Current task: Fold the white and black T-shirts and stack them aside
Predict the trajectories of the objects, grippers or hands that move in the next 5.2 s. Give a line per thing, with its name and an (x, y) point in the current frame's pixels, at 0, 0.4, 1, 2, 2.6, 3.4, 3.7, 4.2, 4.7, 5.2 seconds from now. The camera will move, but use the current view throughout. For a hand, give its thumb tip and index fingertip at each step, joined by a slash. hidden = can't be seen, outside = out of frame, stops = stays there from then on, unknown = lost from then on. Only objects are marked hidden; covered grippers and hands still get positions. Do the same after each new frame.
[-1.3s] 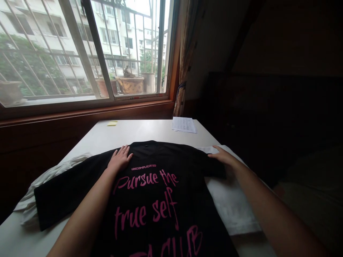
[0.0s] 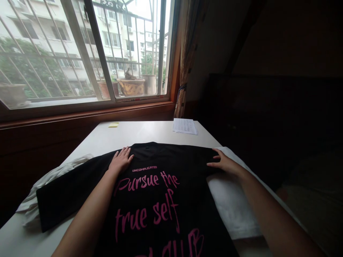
right hand: (208, 161)/(214, 149) (219, 161)/(216, 156) (211, 185)/(208, 177) (197, 180)/(193, 175) (167, 170)/(167, 159) (167, 158)/(167, 150) (170, 157)/(170, 149) stops

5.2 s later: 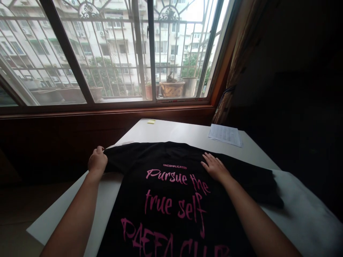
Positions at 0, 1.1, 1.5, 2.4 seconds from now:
left hand: (105, 153)/(104, 149) (156, 154)/(153, 148) (166, 160)/(165, 152) (163, 173)/(162, 163)

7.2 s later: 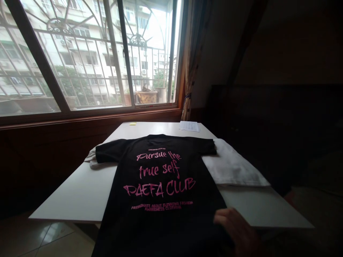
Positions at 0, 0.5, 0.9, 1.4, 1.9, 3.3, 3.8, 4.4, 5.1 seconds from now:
right hand: (227, 236)/(213, 227) (220, 206)/(213, 203) (187, 186)/(184, 172) (177, 166)/(178, 157) (180, 168)/(180, 159) (177, 154)/(180, 148) (190, 144)/(192, 142) (207, 142)/(211, 139) (177, 150)/(171, 144)

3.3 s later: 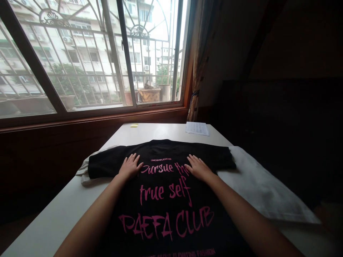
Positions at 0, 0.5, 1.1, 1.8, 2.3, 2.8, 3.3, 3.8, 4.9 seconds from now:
left hand: (143, 163)/(139, 156) (141, 155)/(137, 150) unknown
right hand: (185, 165)/(188, 157) (200, 152)/(201, 149) (221, 150)/(226, 146) (185, 164)/(178, 155) (199, 175)/(192, 170) (215, 153)/(215, 153) (220, 151)/(221, 152) (223, 150)/(224, 153) (200, 178)/(197, 178)

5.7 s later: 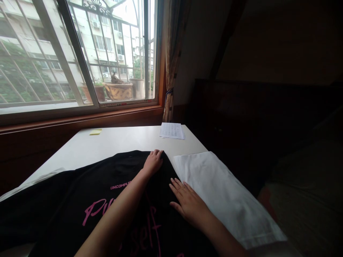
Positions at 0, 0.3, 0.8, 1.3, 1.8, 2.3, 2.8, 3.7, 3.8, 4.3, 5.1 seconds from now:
black T-shirt with pink lettering: (126, 236) (127, 235) (126, 232) (126, 235) (126, 239) (130, 234) (128, 237) (123, 242) stops
left hand: (163, 160)/(164, 151) (162, 156)/(162, 147) (167, 159)/(169, 158) (169, 168)/(171, 158) (143, 186)/(148, 174) outside unknown
right hand: (171, 203)/(168, 185) (172, 203)/(169, 185) (172, 203)/(169, 185) (171, 215)/(163, 201) (172, 215)/(163, 202) (170, 208)/(162, 202) (166, 208)/(160, 202) (109, 179)/(110, 172) (100, 181)/(104, 172) (106, 172)/(108, 171) (87, 170)/(84, 163)

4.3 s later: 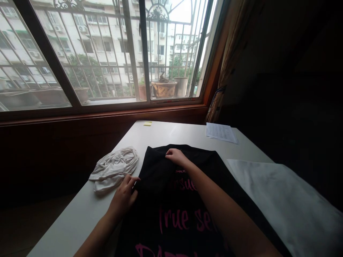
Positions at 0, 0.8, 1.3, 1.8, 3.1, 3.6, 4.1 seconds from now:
black T-shirt with pink lettering: (186, 217) (186, 217) (186, 216) (186, 217) (185, 215) (183, 212) (181, 202)
left hand: (134, 190)/(140, 182) (137, 191)/(142, 191) (144, 193)/(149, 185) (152, 209)/(160, 191) (157, 167)/(154, 158) (159, 158)/(153, 151) (160, 152)/(155, 146)
right hand: (165, 157)/(166, 157) (150, 152)/(147, 146) (146, 158)/(145, 152) (143, 164)/(142, 155) (206, 161)/(208, 155) (205, 158)/(207, 152) (204, 155)/(207, 149)

